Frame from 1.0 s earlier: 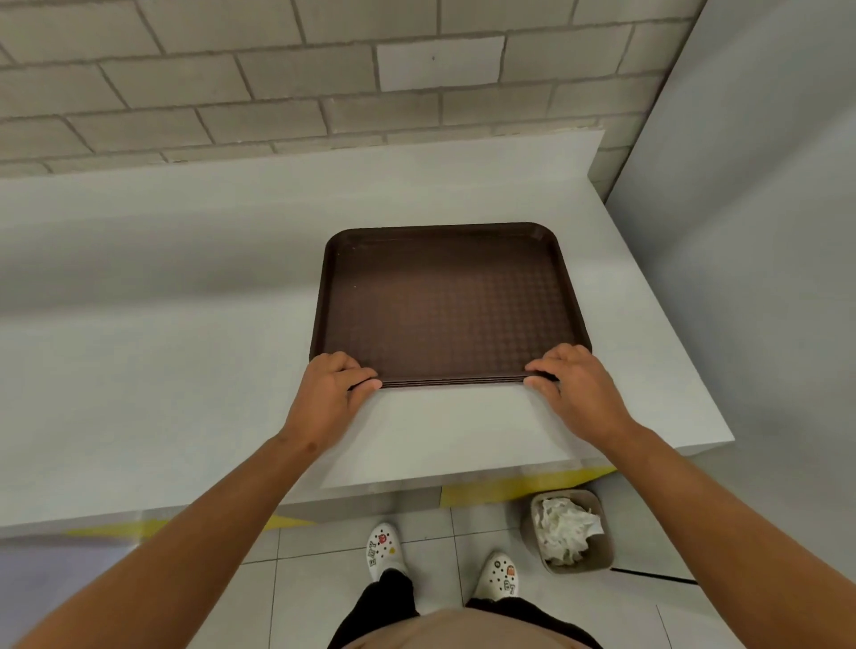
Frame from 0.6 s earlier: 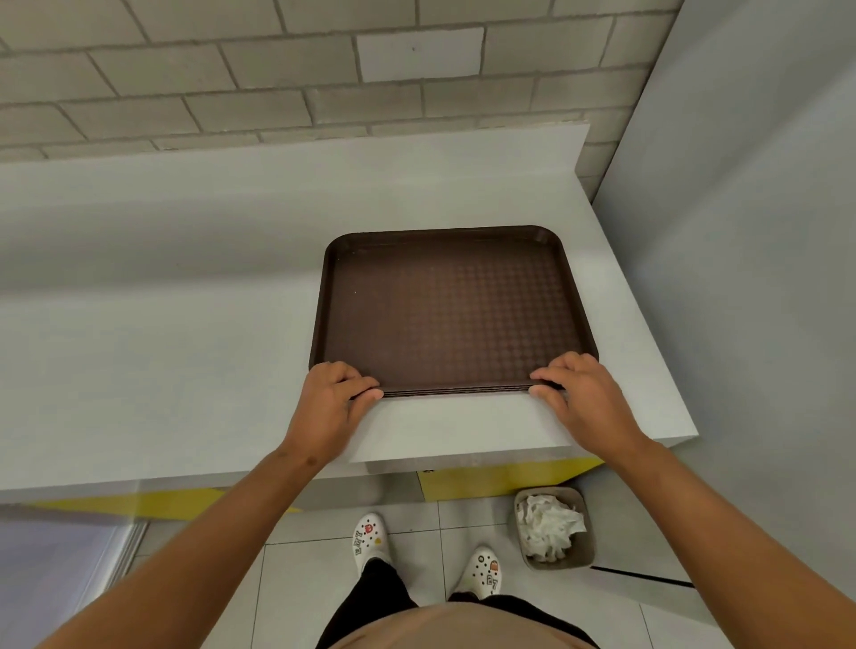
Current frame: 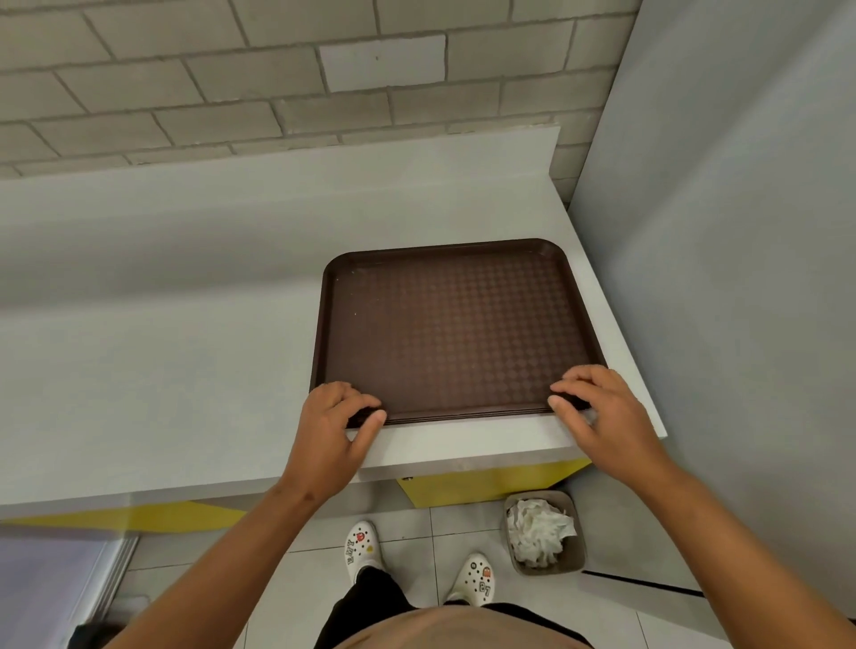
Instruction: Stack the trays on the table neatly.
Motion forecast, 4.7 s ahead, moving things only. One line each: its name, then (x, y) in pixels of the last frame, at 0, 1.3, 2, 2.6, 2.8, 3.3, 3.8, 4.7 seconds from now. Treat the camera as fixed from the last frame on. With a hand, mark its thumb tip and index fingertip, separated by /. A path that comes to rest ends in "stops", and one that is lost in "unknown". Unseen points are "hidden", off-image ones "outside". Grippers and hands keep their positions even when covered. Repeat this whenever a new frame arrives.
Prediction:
stack of brown plastic trays: (453, 329) (475, 337) (479, 282) (464, 237) (461, 228) (462, 221) (464, 216) (467, 215)
left hand: (379, 411)/(379, 402) (410, 400)/(364, 360) (428, 339)/(377, 300) (418, 290)/(376, 263) (416, 280)/(377, 254) (404, 285)/(362, 241) (404, 283)/(373, 242) (402, 279)/(372, 248)
right hand: (557, 400)/(556, 387) (541, 389)/(557, 363) (532, 327)/(552, 309) (518, 274)/(534, 265) (515, 264)/(530, 255) (533, 261)/(574, 236) (528, 269)/(588, 235) (544, 263)/(592, 238)

